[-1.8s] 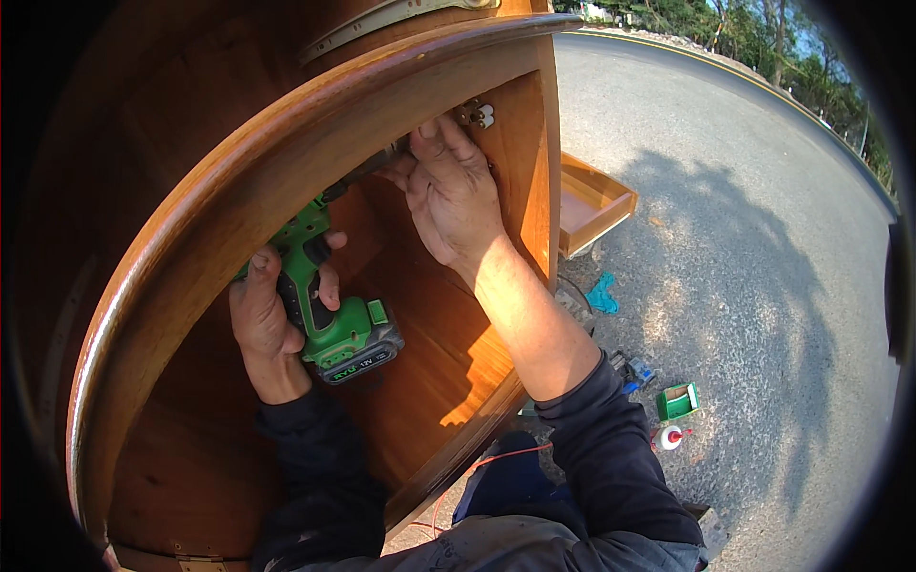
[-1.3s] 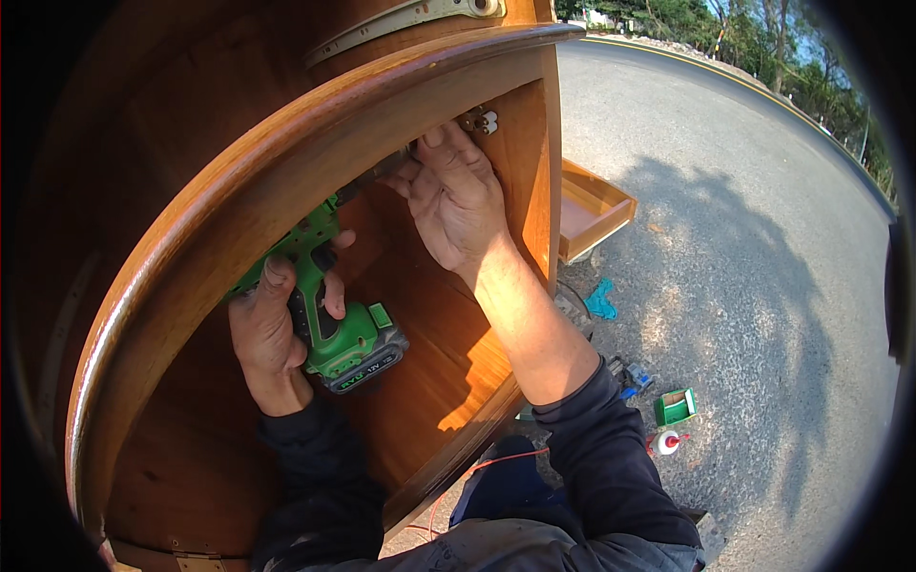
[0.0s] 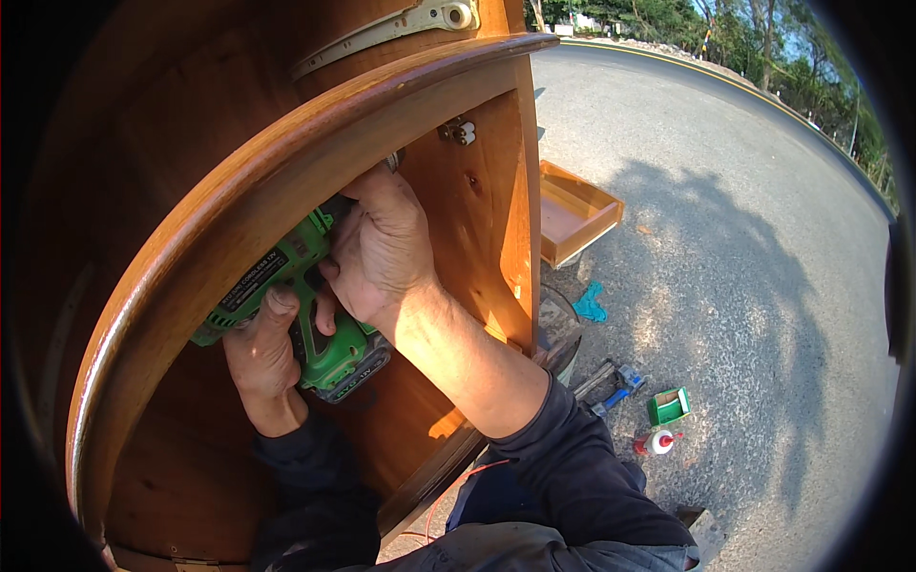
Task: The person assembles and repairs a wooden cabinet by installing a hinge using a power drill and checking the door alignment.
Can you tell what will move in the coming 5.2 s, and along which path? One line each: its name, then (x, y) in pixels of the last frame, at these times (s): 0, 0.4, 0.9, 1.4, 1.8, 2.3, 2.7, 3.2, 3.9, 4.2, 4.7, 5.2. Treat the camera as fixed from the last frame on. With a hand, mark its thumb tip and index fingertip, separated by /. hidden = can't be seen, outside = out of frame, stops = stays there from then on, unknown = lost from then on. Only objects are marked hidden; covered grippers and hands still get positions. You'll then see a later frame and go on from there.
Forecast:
left hand: (275, 288)/(296, 238) (284, 291)/(293, 234) (271, 288)/(291, 238) (271, 280)/(288, 233) (281, 278)/(289, 227) (290, 284)/(294, 238) (281, 276)/(292, 229) (291, 283)/(292, 235) (298, 286)/(295, 237) (297, 280)/(298, 231) (308, 288)/(300, 239) (309, 277)/(308, 246)
right hand: (344, 164)/(316, 153) (354, 139)/(321, 149) (345, 133)/(318, 148) (478, 136)/(412, 124) (462, 135)/(435, 120) (453, 130)/(432, 121) stops

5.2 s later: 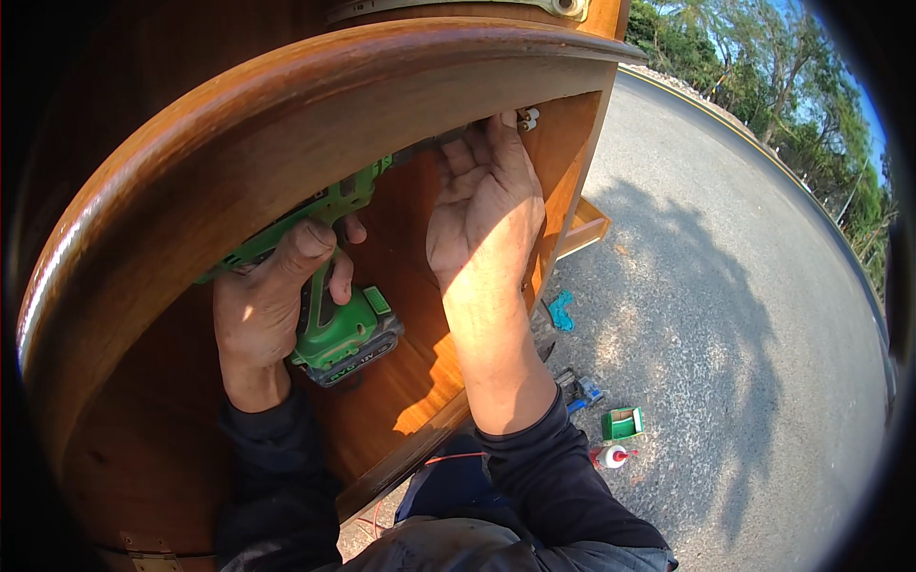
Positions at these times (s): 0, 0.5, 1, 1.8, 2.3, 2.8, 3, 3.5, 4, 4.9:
green cordless drill: (322, 252) (328, 249) (328, 247) (333, 248) (336, 250) (339, 250) (338, 250) (340, 249) (339, 250) (281, 329)
left hand: (329, 233)/(329, 197) (332, 228)/(338, 219) (335, 225)/(338, 185) (327, 224)/(334, 189) (312, 210)/(335, 172) (327, 218)/(336, 181) (322, 220)/(334, 180) (327, 220)/(337, 184) (345, 232)/(341, 195) (305, 274)/(301, 247)

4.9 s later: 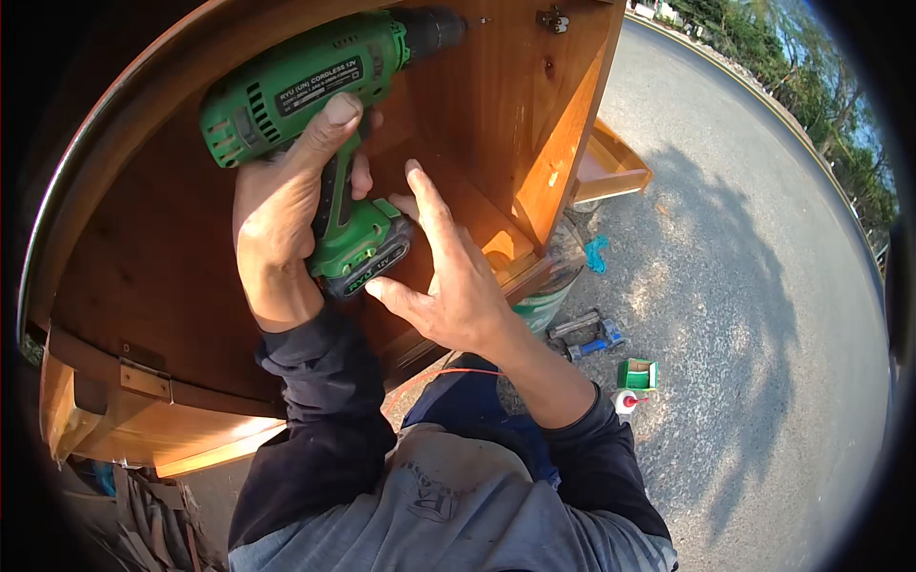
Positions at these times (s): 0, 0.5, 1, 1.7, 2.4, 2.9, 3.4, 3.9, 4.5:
green cordless drill: (329, 143) (622, 359) (642, 424) (636, 430) stops
wooden cabinet door: (165, 425) (165, 425) (165, 425) hidden hidden hidden (155, 443) (140, 401) outside
left hand: (358, 100)/(355, 97) (607, 414)/(640, 335) outside/(492, 10) unknown
right hand: (376, 286)/(421, 167) (562, 396)/(639, 355) (602, 454)/(644, 432) (607, 441)/(633, 432) (631, 480)/(639, 479) (620, 490)/(625, 483) (627, 482)/(631, 480) stops

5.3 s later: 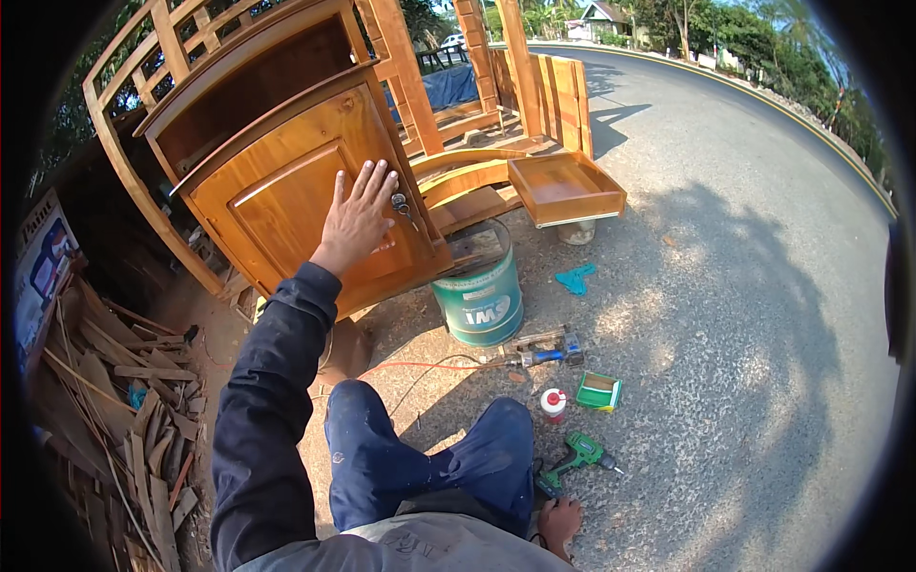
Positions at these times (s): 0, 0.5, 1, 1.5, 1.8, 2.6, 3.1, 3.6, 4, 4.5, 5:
wooden cabinet door: (301, 207) (300, 199) (306, 200) (328, 208) stops
bunch of small keys: (405, 213) (405, 213) (405, 213) (405, 213) (405, 213) (405, 213) (405, 213) (403, 194) stops
left hand: (390, 225)/(393, 174) (390, 210)/(382, 160) (381, 198)/(381, 157) (336, 105)/(310, 83) (329, 109)/(308, 87) (337, 105)/(316, 82) stops
right hand: (552, 505)/(561, 505) (554, 507)/(562, 507) (556, 508)/(563, 510) (549, 456)/(559, 446) (453, 115)/(489, 92) (378, 50)/(370, 32) (370, 64)/(365, 42) (396, 198)/(410, 188) (400, 189)/(412, 198) (399, 188)/(412, 198) (399, 190)/(404, 201)

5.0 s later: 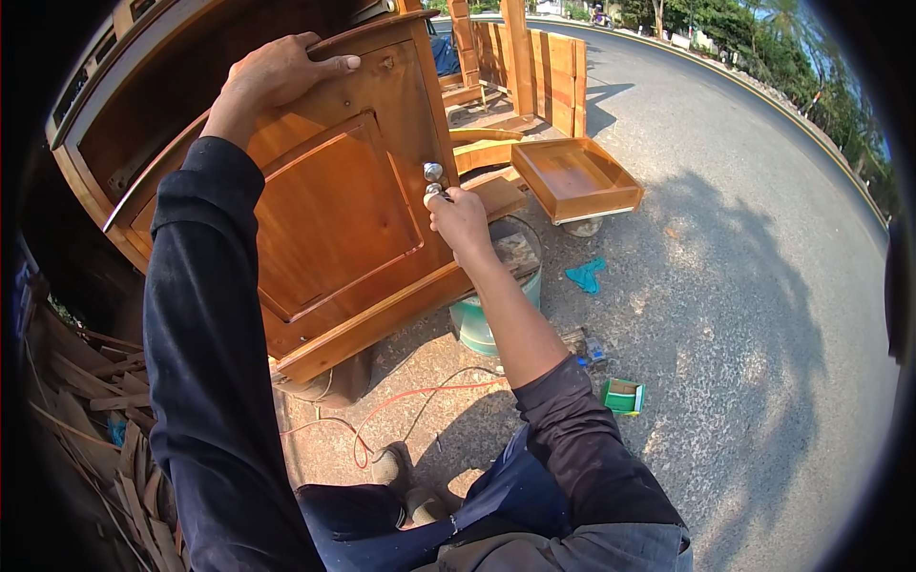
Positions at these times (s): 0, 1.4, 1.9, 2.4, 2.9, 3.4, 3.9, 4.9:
bunch of small keys: (441, 197) hidden (494, 198) (494, 198) (435, 198) stops
left hand: (359, 65)/(315, 48) (337, 78)/(312, 48) unknown
right hand: (430, 194)/(436, 209) (407, 177)/(423, 168) (405, 64)/(423, 52) (417, 184)/(457, 143) (423, 189)/(448, 165) (422, 195)/(444, 187) (430, 197)/(444, 203) (425, 173)/(439, 175)

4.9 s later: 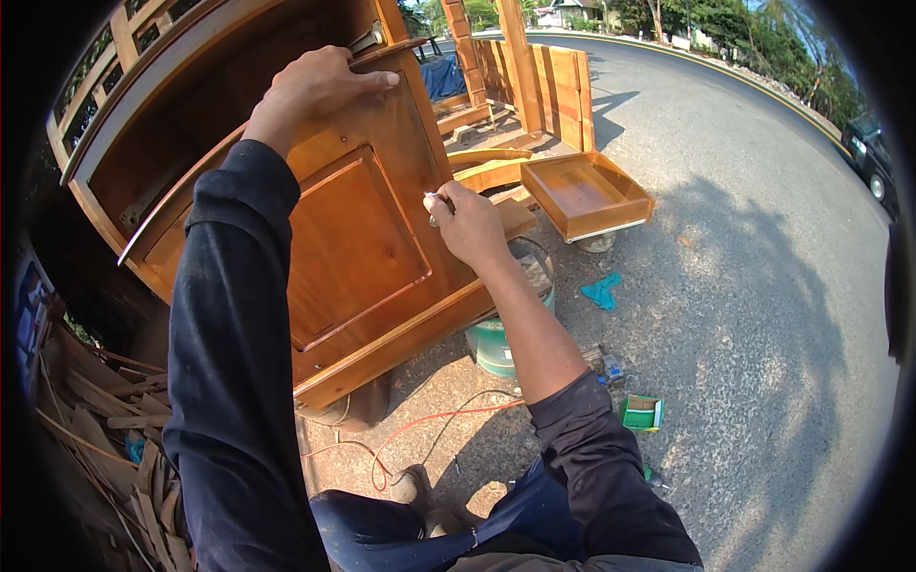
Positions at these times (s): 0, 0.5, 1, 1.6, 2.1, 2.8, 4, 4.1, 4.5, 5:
bunch of small keys: (444, 220) (443, 219) (447, 220) (451, 222) (453, 239) (446, 220) (456, 225) (448, 230) (446, 227) (439, 223)
left hand: (395, 85)/(342, 76) (410, 81)/(347, 77) (400, 42)/(367, 37) (354, 96)/(319, 75) (355, 97)/(319, 75) (354, 96)/(322, 71) (354, 106)/(318, 73) (355, 120)/(320, 72) stops
right hand: (430, 201)/(445, 202) (425, 212)/(446, 196) (424, 201)/(429, 195) (434, 229)/(457, 215) (451, 214)/(443, 228) (441, 226)/(459, 226) (438, 227)/(461, 220) (431, 240)/(454, 226) (429, 231)/(454, 220) (437, 228)/(450, 224)

